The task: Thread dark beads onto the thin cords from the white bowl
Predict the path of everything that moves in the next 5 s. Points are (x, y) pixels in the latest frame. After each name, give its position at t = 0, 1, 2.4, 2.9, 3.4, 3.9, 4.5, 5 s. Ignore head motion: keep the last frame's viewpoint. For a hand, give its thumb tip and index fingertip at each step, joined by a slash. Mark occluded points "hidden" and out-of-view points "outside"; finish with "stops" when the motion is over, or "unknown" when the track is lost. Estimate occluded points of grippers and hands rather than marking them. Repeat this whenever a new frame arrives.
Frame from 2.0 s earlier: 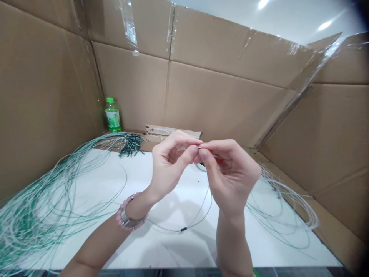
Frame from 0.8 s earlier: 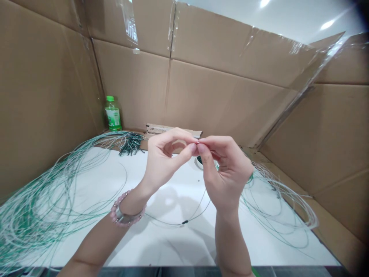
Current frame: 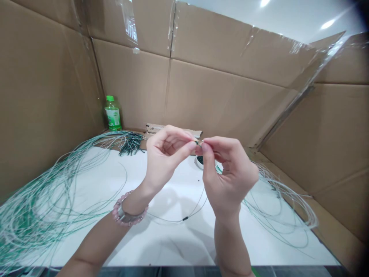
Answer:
thin cord strand with dark beads: (185, 219) (183, 220) (183, 221) (184, 220) (185, 227) stops
left hand: (197, 146)/(190, 141) (203, 152)/(190, 150) (193, 152)/(191, 147) (188, 148)/(187, 145) (187, 150)/(193, 150) (180, 153)/(182, 156) (182, 154)/(184, 159) (189, 151)/(188, 155)
right hand: (203, 148)/(203, 145) (204, 153)/(201, 155) (200, 155)/(205, 153) (198, 154)/(204, 140) (199, 154)/(200, 143) (196, 157)/(196, 145) (195, 158)/(193, 158) (198, 153)/(195, 156)

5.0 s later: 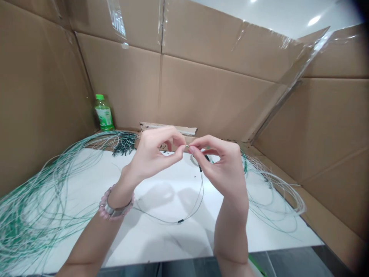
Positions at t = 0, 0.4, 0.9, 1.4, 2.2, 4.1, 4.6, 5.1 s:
thin cord strand with dark beads: (180, 221) (183, 219) (189, 217) (190, 219) (180, 222) (229, 205) (227, 206) (220, 213)
small dark bead: (195, 176) (195, 176) (195, 176) (194, 166) (190, 139) hidden hidden hidden
right hand: (192, 150)/(189, 152) (195, 152)/(192, 155) (211, 141)/(211, 145) (209, 143)/(210, 146) (194, 148)/(194, 152) (281, 144)/(284, 148) (276, 143)/(279, 147) (264, 139)/(267, 143)

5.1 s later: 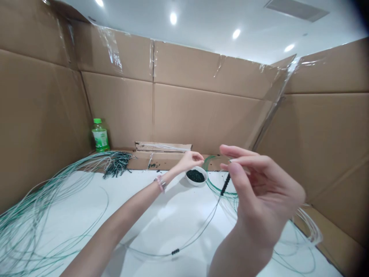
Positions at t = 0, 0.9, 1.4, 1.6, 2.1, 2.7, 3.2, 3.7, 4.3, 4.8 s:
thin cord strand with dark beads: (175, 252) (141, 271) (140, 267) (143, 269) (145, 250) (139, 257) (138, 257) (137, 262) (143, 253) (146, 252)
left hand: (203, 146)/(205, 149) (166, 174)/(164, 170) (170, 178)/(167, 178) (167, 180)/(169, 180) (164, 177)/(166, 176) (161, 172)/(160, 175) (160, 172)/(162, 175) (160, 170)/(159, 174) (158, 172)/(159, 177) (158, 168)/(157, 175)
right hand: (228, 161)/(228, 166) (170, 182)/(168, 185) (171, 186)/(168, 190) (174, 186)/(170, 192) (173, 179)/(168, 184) (171, 179)/(166, 179) (172, 177)/(167, 180) (165, 181)/(164, 172) (168, 177)/(164, 178) (170, 176)/(166, 169)

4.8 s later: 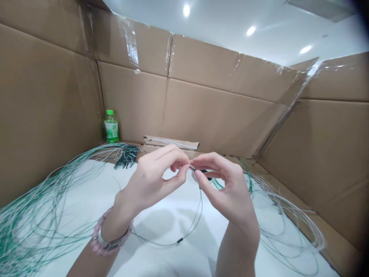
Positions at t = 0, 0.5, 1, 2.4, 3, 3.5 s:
thin cord strand with dark beads: (180, 241) (177, 244) (179, 241) (177, 236) (173, 234) (174, 233)
left hand: (184, 163)/(185, 170) (178, 157)/(178, 163) (173, 152)/(174, 157) (177, 150)/(176, 157) (192, 158)/(194, 162) (200, 155)/(199, 158)
right hand: (194, 172)/(191, 165) (187, 172)/(186, 171) (187, 171)/(187, 171) (185, 160)/(183, 167) (206, 147)/(199, 152) (210, 142)/(205, 150)

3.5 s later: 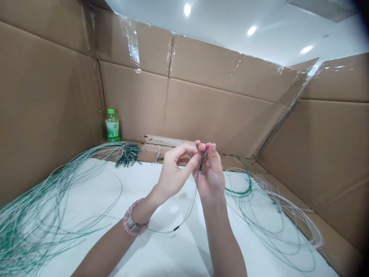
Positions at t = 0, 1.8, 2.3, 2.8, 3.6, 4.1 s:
thin cord strand with dark beads: (176, 228) (144, 168) (108, 147) (84, 132) (113, 133) (113, 129)
left hand: (201, 153)/(200, 156) (116, 138)/(90, 143) unknown
right hand: (211, 141)/(206, 149) (176, 220)/(169, 240) unknown

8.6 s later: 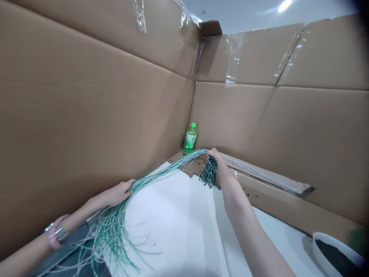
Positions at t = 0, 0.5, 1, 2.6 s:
bundle of beaded green and white cords: (135, 187) (144, 180) stops
left hand: (134, 191)/(138, 184) (169, 197)/(176, 191) (214, 210)/(220, 206) outside

